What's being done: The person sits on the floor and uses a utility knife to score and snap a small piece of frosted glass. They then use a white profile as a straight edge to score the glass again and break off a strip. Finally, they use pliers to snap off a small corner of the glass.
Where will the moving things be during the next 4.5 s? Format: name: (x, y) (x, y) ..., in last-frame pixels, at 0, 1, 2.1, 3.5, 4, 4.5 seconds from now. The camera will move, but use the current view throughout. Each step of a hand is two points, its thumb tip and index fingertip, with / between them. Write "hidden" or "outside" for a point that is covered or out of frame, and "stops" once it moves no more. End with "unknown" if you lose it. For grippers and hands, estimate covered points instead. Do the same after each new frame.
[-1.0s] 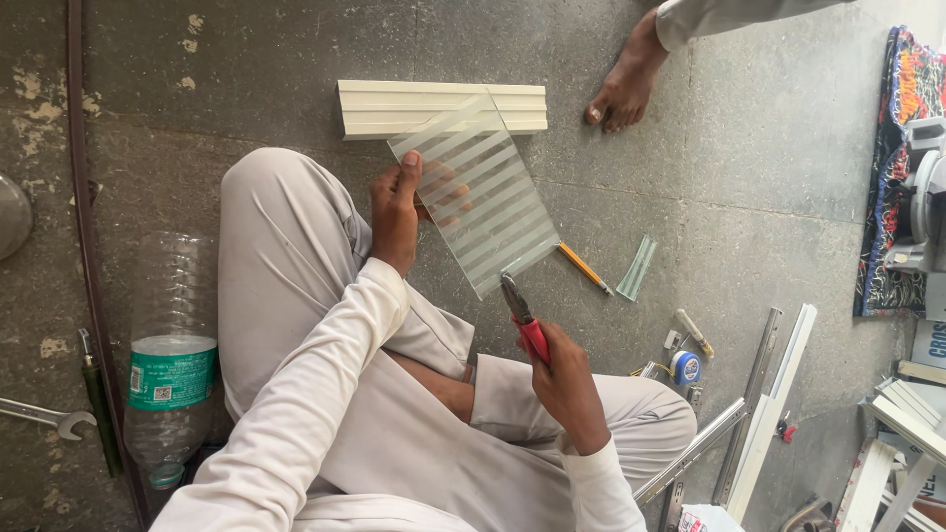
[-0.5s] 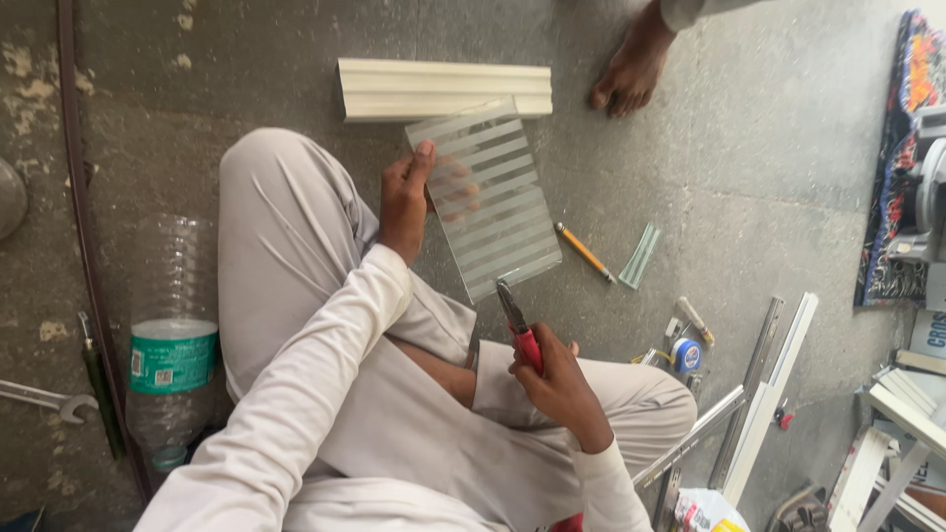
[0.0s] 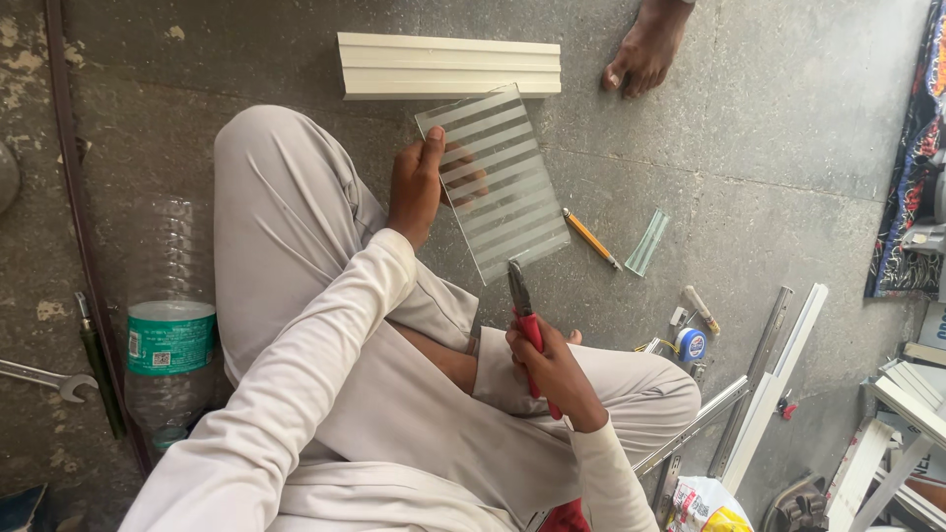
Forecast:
striped frosted glass pane: (494, 182) (473, 171) (473, 166) (470, 161) (472, 150) (462, 134)
red-handled pliers: (529, 325) (552, 325) (589, 302) (606, 305) (537, 280) (501, 304)
narrow curved glass shard: hidden (550, 261) (603, 241) (646, 289) stops
left hand: (434, 129)/(464, 149) (430, 126)/(433, 167) (422, 124)/(438, 153) (417, 122)/(438, 149) (407, 116)/(435, 141) (388, 106)/(419, 125)
right hand: (509, 335)/(509, 335) (531, 331)/(532, 330) (572, 306)/(572, 305) (613, 294)/(585, 287) (542, 304)/(553, 284) (510, 331)/(514, 296)

